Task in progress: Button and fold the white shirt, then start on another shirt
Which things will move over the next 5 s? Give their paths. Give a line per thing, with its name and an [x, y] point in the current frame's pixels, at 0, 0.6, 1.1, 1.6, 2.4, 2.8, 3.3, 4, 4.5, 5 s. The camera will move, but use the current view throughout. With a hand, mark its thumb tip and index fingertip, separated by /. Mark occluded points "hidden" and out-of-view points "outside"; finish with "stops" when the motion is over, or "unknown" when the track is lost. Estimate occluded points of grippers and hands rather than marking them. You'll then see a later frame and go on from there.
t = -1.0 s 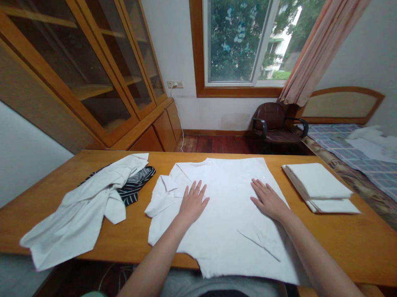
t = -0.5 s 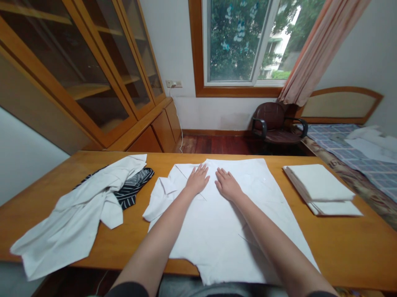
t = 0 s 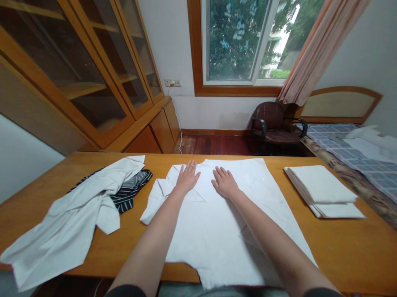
left hand: [199, 172]/[196, 163] [182, 166]/[182, 164] [182, 166]/[182, 167] [180, 165]/[179, 167] [196, 176]/[193, 167] [192, 176]/[191, 167] [201, 201]/[200, 187] [205, 206]/[205, 193] [212, 212]/[214, 197] [211, 206]/[213, 192]
right hand: [213, 180]/[213, 171] [212, 162]/[210, 160] [206, 163]/[205, 161] [208, 162]/[206, 159] [229, 178]/[230, 168] [252, 179]/[252, 171] [244, 199]/[242, 186] [257, 198]/[255, 188] [237, 207]/[237, 194] [235, 202]/[235, 190]

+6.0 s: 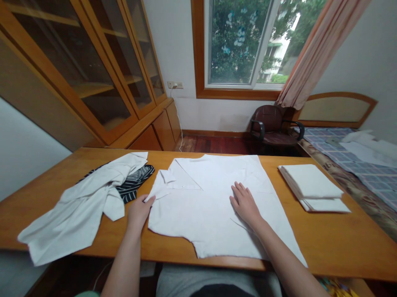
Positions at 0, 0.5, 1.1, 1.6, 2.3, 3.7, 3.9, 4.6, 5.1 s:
white button-up shirt: [220, 205] [213, 207] [228, 210] [228, 207] [228, 207] [229, 202] stops
left hand: [153, 196]/[151, 199] [157, 180]/[154, 179] [213, 203]/[219, 199] [186, 216]/[187, 203] [182, 235]/[190, 234] [215, 228]/[220, 210] [214, 228]/[220, 211] [214, 228]/[219, 213] [203, 210]/[209, 202]
right hand: [232, 197]/[231, 187] [226, 198]/[220, 196] [220, 181]/[220, 178] [212, 175]/[214, 170] [211, 179]/[212, 171] [209, 177]/[209, 168] [210, 173]/[211, 165] [201, 177]/[198, 170] [207, 174]/[205, 168]

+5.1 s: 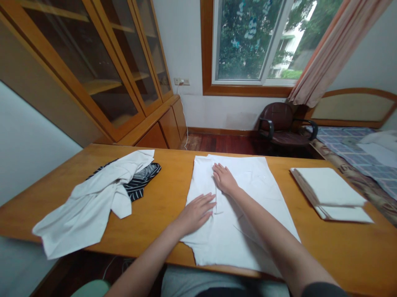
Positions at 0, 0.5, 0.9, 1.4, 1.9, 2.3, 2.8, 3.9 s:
left hand: [210, 212]/[217, 204] [204, 175]/[207, 166] [208, 167]/[210, 159] [215, 171]/[215, 162] [213, 171]/[214, 164] [206, 176]/[208, 168] [206, 173]/[208, 165] [191, 187]/[186, 176]
right hand: [215, 174]/[212, 167] [210, 217]/[206, 200] [211, 217]/[206, 201] unknown

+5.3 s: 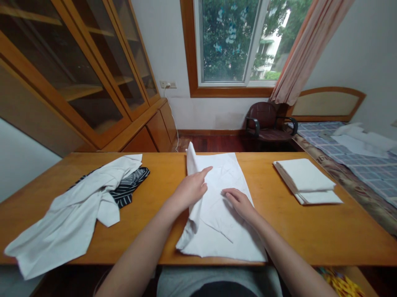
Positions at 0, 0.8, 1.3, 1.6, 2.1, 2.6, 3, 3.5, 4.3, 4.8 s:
left hand: [204, 185]/[212, 169] [199, 185]/[197, 174] [197, 186]/[192, 174] [194, 186]/[188, 175] [192, 190]/[189, 178] [199, 185]/[203, 178] [206, 179]/[209, 171] [210, 172]/[211, 164] [211, 165]/[210, 158] [210, 164]/[210, 157]
right hand: [226, 194]/[222, 193] [227, 210]/[225, 190] [226, 212]/[223, 193] [224, 213]/[220, 201] [218, 221]/[211, 209] [211, 228]/[201, 219] [197, 245]/[186, 229] [198, 251]/[186, 247] unknown

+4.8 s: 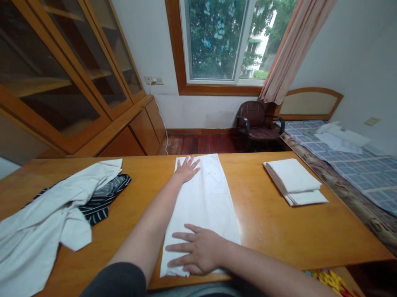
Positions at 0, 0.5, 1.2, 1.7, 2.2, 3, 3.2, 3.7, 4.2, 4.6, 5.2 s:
white button-up shirt: [202, 206] [198, 211] [195, 215] [195, 215] [195, 215] [189, 219] [194, 220] [213, 214] [216, 210] stops
left hand: [199, 168]/[199, 160] [184, 168]/[183, 160] [200, 188]/[203, 177] [191, 177]/[191, 167] [169, 201]/[159, 188] [168, 197]/[168, 175] [185, 194]/[193, 174] [222, 210]/[229, 196] [226, 283]/[235, 256] [218, 248]/[225, 229] [220, 253]/[230, 241]
right hand: [185, 270]/[172, 266] [187, 296]/[173, 281] [211, 218]/[205, 205] [211, 219]/[205, 206] [211, 218]/[205, 205] [210, 216]/[202, 208] [210, 212]/[203, 204] [226, 189]/[218, 186] [226, 194]/[227, 181] [225, 196]/[225, 184] [225, 185]/[226, 174]

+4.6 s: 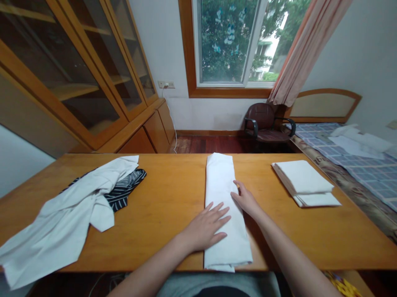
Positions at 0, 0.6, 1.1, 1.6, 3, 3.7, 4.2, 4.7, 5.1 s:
white button-up shirt: [225, 205] [226, 205] [224, 202] [212, 183] [212, 185] [210, 185] stops
left hand: [226, 239]/[233, 223] [228, 242]/[237, 233] [206, 185]/[210, 181] [197, 188]/[197, 184] [174, 173]/[174, 175] [169, 176]/[167, 173] [167, 179]/[166, 174] [202, 183]/[201, 175] [183, 185]/[177, 177]
right hand: [233, 193]/[233, 182] [233, 183]/[234, 173] [241, 200]/[238, 183] [225, 189]/[223, 181] [248, 170]/[251, 173] [247, 167]/[247, 167] [246, 167]/[249, 163] [215, 180]/[211, 173] [230, 178]/[230, 169]

